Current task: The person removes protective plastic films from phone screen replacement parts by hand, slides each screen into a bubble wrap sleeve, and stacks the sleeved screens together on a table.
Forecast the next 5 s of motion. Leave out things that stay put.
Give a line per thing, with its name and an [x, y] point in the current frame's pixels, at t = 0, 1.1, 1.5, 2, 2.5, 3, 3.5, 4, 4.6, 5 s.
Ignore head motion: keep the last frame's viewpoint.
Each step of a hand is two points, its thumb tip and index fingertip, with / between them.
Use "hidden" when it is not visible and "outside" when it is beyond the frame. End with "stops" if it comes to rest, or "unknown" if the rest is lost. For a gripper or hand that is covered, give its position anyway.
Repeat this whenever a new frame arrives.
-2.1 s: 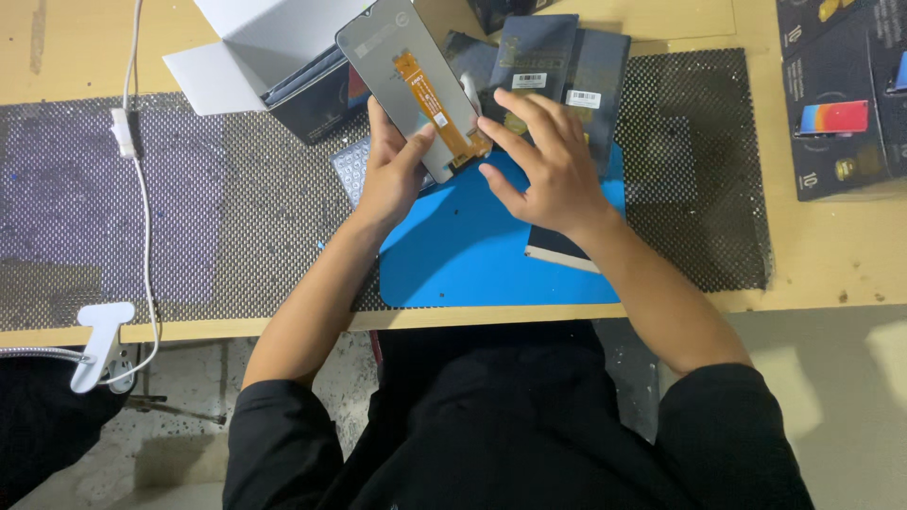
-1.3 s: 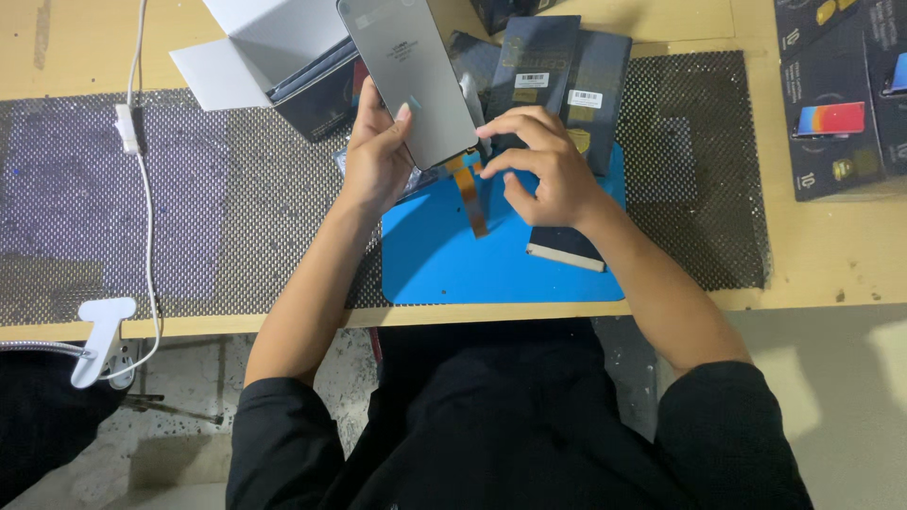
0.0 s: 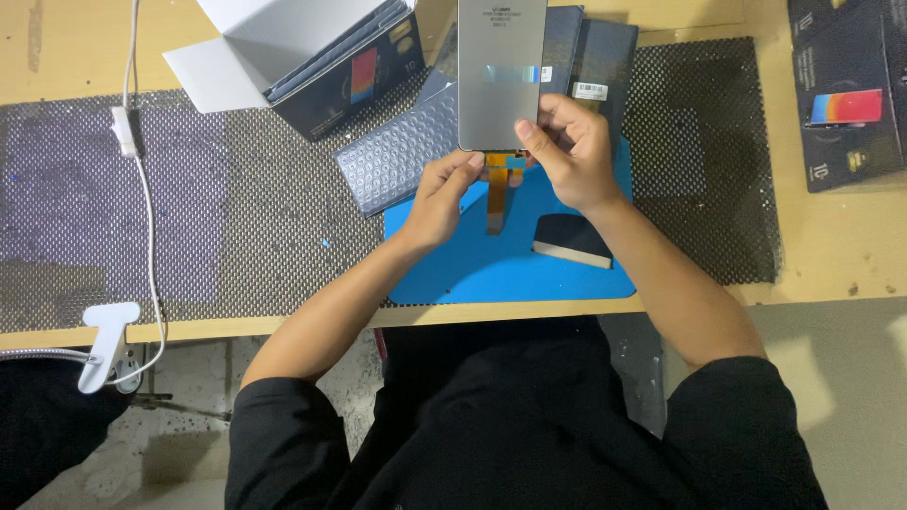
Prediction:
phone screen with orange flex cable: [499, 64] [519, 59] [605, 24] [567, 43] [539, 66] [451, 93] [456, 88] [474, 95] [463, 90] [441, 77]
left hand: [487, 151]/[510, 176] [503, 168]/[499, 165] [511, 188]/[514, 161] [516, 248]/[521, 217] [472, 188]/[453, 152] [475, 164]/[427, 93] [477, 155]/[432, 90] [501, 175]/[446, 89] [485, 166]/[438, 88] [476, 150]/[417, 77]
right hand: [517, 121]/[512, 122] [525, 120]/[533, 134] [604, 62]/[596, 56] [578, 81]/[570, 64] [552, 103]/[547, 110] [486, 171]/[493, 168] [501, 139]/[508, 105] [507, 131]/[505, 127] [477, 176]/[477, 172] [474, 182]/[463, 163]

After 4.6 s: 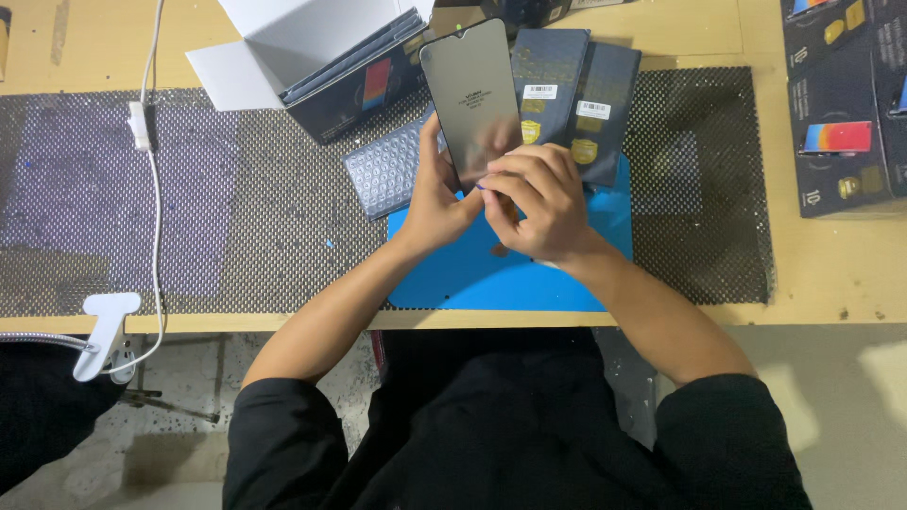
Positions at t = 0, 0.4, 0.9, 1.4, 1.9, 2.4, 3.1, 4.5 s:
phone screen with orange flex cable: [476, 105] [456, 92] [453, 93] [422, 89] [482, 108] [480, 117] [454, 112] [470, 114]
left hand: [493, 179]/[452, 102] [485, 163]/[432, 91] [477, 157]/[425, 90] [446, 131]/[401, 82] [505, 177]/[454, 92] [489, 173]/[445, 101] [462, 144]/[434, 98] [449, 145]/[447, 101]
right hand: [486, 188]/[485, 184] [483, 193]/[473, 174] [478, 206]/[463, 172] [530, 172]/[497, 137] [513, 146]/[515, 130] [480, 193]/[473, 189] [506, 166]/[501, 136] [491, 183]/[486, 143]

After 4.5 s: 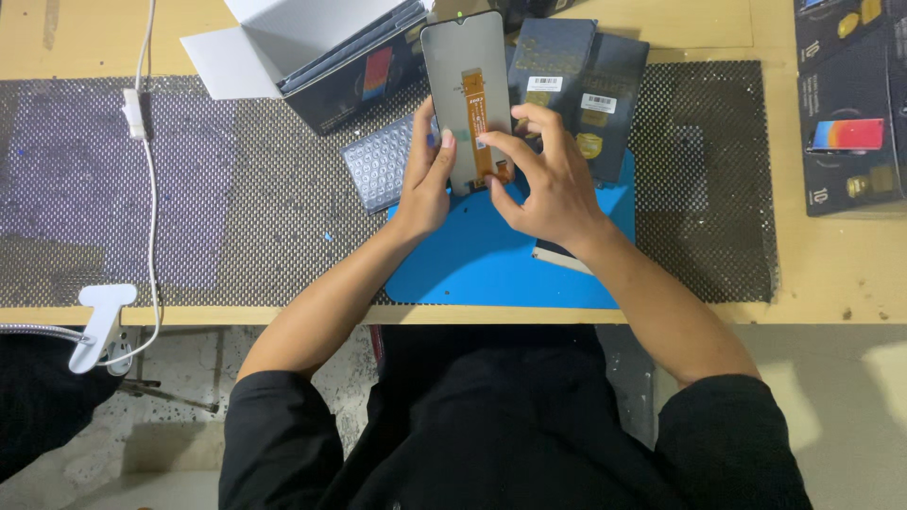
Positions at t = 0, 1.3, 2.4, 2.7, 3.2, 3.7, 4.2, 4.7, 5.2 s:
phone screen with orange flex cable: [471, 103] [490, 130] [531, 129] [530, 127] [455, 72] [472, 70] [473, 54] [454, 48] [456, 54]
clear protective film with gold print: hidden hidden [534, 127] [532, 124] [514, 137] [534, 132] [501, 143] [460, 183] [473, 151]
left hand: [448, 135]/[447, 89] [493, 153]/[478, 110] [506, 204]/[531, 152] [518, 204]/[524, 144] [484, 146]/[443, 81] [490, 156]/[446, 86] [481, 155]/[431, 79] [473, 146]/[426, 87] [469, 142]/[430, 85]
right hand: [491, 174]/[486, 133] [496, 152]/[505, 99] [601, 76]/[603, 69] [563, 94]/[562, 99] [594, 137]/[588, 143] [631, 102]/[627, 104] [557, 155]/[558, 154] [488, 250]/[477, 241] [512, 205]/[509, 196]

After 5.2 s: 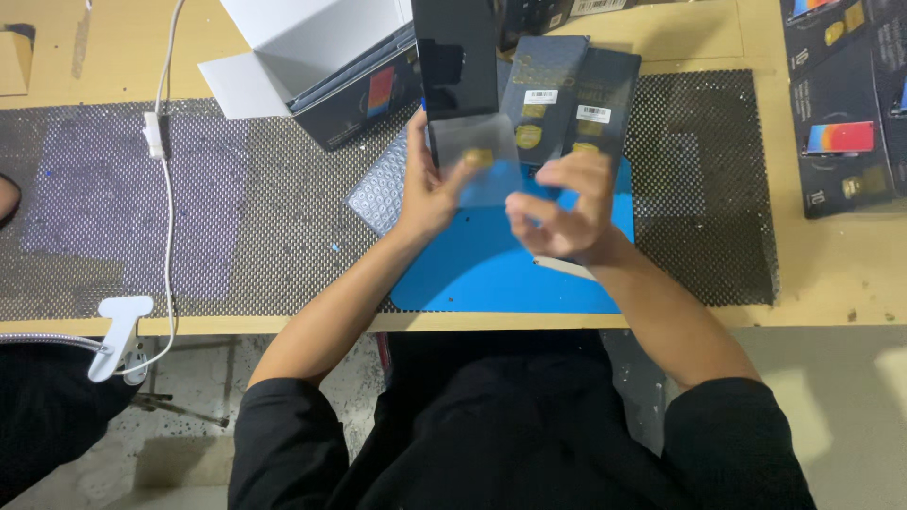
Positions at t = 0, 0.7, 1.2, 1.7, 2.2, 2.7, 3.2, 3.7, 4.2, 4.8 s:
clear protective film with gold print: [476, 162] [453, 204] [449, 206] [456, 200] [449, 209] [446, 215] [452, 215] [452, 215] [443, 213] [511, 134]
left hand: [473, 154]/[435, 100] [474, 150]/[447, 108] [475, 148]/[444, 104] [472, 156]/[447, 118] [472, 156]/[447, 116] [467, 150]/[439, 108] [471, 154]/[446, 112] [476, 159]/[451, 119] [476, 154]/[441, 113] [469, 148]/[432, 104]
right hand: [515, 212]/[513, 203] [465, 272]/[458, 275] [459, 280]/[451, 278] [461, 265]/[453, 263] [460, 280]/[451, 275] [454, 290]/[450, 283] [459, 288]/[453, 278] [455, 283]/[450, 276] [446, 281]/[436, 280] [606, 129]/[603, 130]

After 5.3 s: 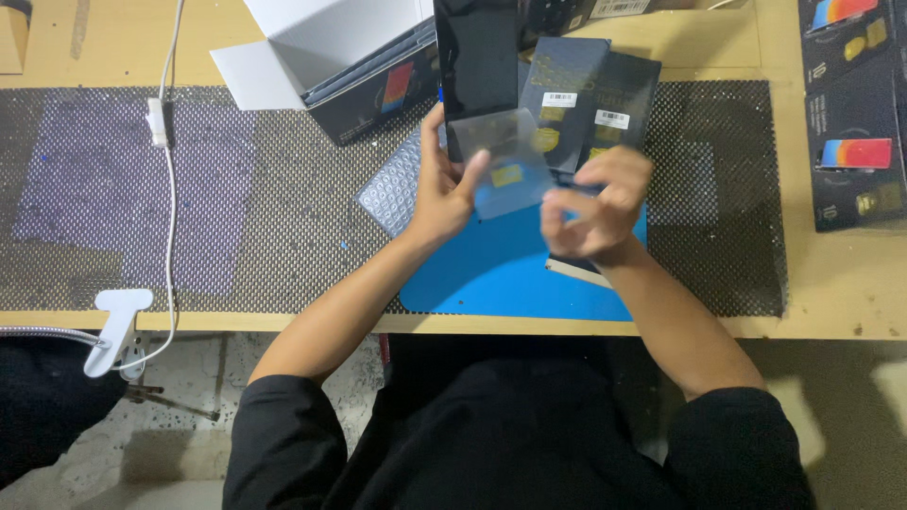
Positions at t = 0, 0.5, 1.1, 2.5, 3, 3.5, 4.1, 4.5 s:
phone screen with orange flex cable: [479, 74] [496, 75] [560, 170] [546, 117] [544, 98] [569, 105] [504, 209] [506, 247]
clear protective film with gold print: [502, 162] [493, 175] [568, 143] [555, 113] [550, 92] [571, 100] [504, 209] [506, 248]
left hand: [483, 151]/[451, 101] [482, 150]/[464, 111] [500, 164]/[523, 150] [473, 132]/[494, 122] [472, 139]/[497, 123] [481, 143]/[497, 129] [447, 158]/[432, 135] [471, 180]/[465, 181]
right hand: [547, 208]/[549, 202] [529, 228]/[531, 218] [644, 94]/[647, 89] [640, 94]/[643, 100] [612, 104]/[606, 85] [590, 120]/[615, 149] [531, 203]/[522, 185] [525, 236]/[518, 231]

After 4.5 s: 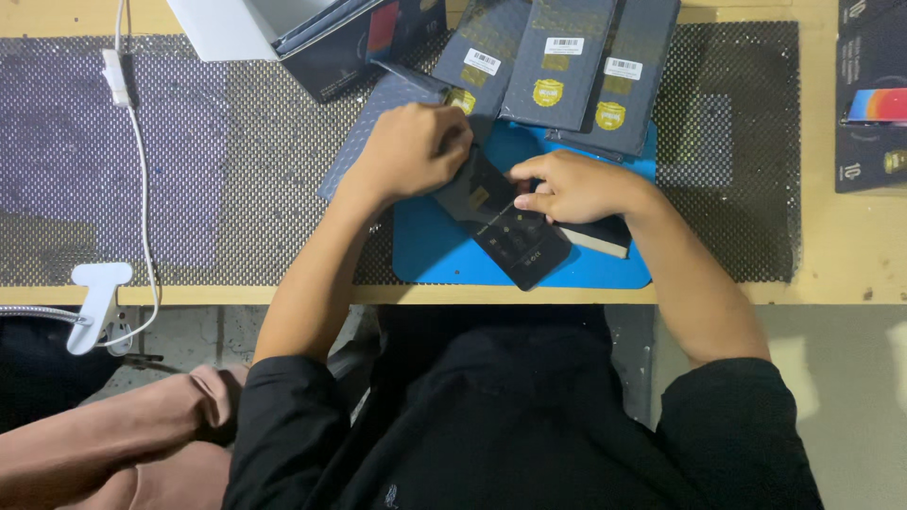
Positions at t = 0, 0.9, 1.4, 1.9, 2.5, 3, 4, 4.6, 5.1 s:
black squeegee with white felt edge: [595, 235] [587, 222] [588, 230] [550, 270] [535, 261] [530, 256] [462, 183] [553, 265] [513, 234]
left hand: [461, 142]/[455, 143] [473, 158]/[460, 156] [479, 152]/[456, 150] [485, 148]/[463, 146] [512, 151]/[492, 148] [510, 137]/[486, 136] [481, 106]/[457, 119] [472, 117]/[445, 120] [469, 117]/[440, 127]
right hand: [519, 202]/[512, 197] [593, 238]/[602, 184] [591, 239]/[598, 194] [575, 277]/[539, 275] [548, 264]/[520, 262] [543, 259]/[516, 258] [476, 186]/[454, 178] [581, 272]/[541, 274] [527, 241]/[489, 247]

